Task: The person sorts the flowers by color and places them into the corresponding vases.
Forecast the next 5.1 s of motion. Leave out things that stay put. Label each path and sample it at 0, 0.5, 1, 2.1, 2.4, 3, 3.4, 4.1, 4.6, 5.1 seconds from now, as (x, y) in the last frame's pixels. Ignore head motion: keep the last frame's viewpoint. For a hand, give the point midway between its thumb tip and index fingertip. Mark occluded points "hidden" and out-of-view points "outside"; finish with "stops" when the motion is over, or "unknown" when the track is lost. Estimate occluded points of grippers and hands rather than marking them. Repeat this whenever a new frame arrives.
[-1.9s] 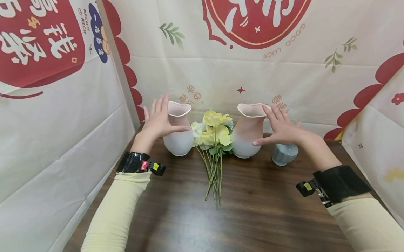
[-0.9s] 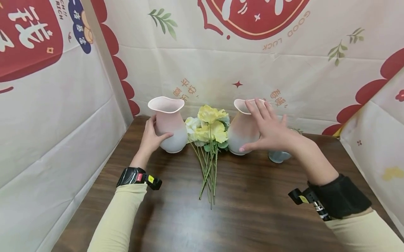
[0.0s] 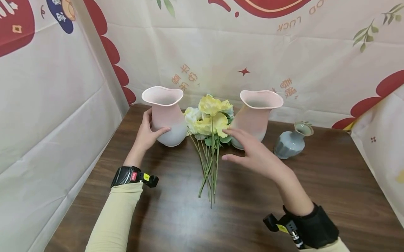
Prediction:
yellow artificial flower: (213, 107) (213, 107) (214, 107) (220, 103) (217, 100) (220, 104) (234, 95) (263, 92) (321, 90) (371, 106)
right hand: (230, 143) (223, 152) (219, 152) (221, 150) (221, 146) (225, 143) (231, 136) (255, 135) (291, 130) (328, 126)

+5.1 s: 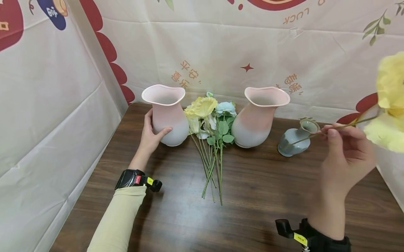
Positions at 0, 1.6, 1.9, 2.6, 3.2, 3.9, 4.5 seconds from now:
yellow artificial flower: (390, 105) (381, 102) (366, 106) (340, 112) (344, 112) stops
right hand: (340, 126) (352, 114) unknown

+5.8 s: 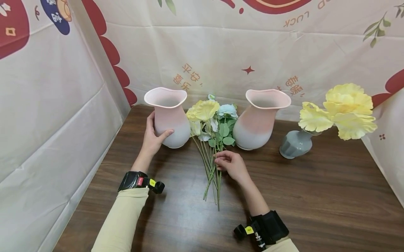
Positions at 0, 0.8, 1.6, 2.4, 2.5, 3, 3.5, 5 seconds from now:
yellow artificial flower: (203, 111) (212, 103) (243, 91) (300, 92) (317, 93) (376, 70) (392, 84) (379, 96)
right hand: (222, 158) (226, 157) (242, 153) (273, 146) (280, 144) (312, 126) (345, 115) (351, 119)

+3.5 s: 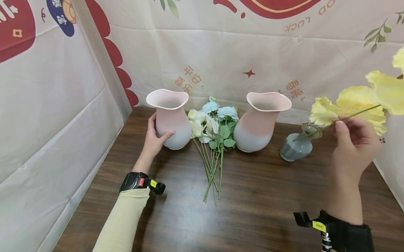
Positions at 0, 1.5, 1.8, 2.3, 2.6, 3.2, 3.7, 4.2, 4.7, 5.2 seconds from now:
yellow artificial flower: (390, 89) (378, 101) (373, 104) (373, 107) (367, 116) (356, 130) stops
right hand: (344, 119) (351, 123) (346, 124) (335, 134) unknown

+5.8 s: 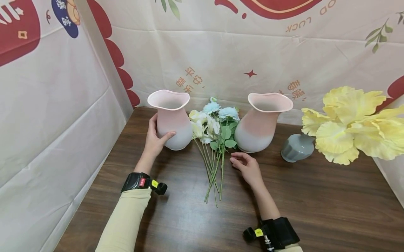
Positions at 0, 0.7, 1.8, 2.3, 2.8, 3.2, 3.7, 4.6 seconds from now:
light blue flower sprig with leaves: (225, 127) (225, 127) (226, 127) (225, 126) (225, 126) (225, 123) (226, 121) (229, 111)

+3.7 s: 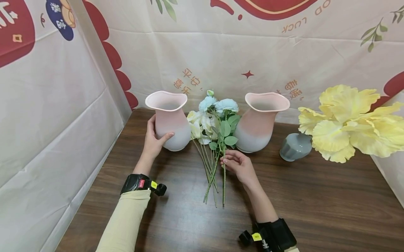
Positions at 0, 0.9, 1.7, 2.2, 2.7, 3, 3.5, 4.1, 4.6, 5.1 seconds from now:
light blue flower sprig with leaves: (223, 121) (226, 110) (266, 76) (317, 42) (349, 32) (345, 30) (324, 34) (300, 44) (270, 81) (253, 91)
right hand: (231, 157) (233, 153) (253, 131) (279, 102) (302, 81) (303, 80) (295, 86) (291, 92) (297, 85) (299, 88)

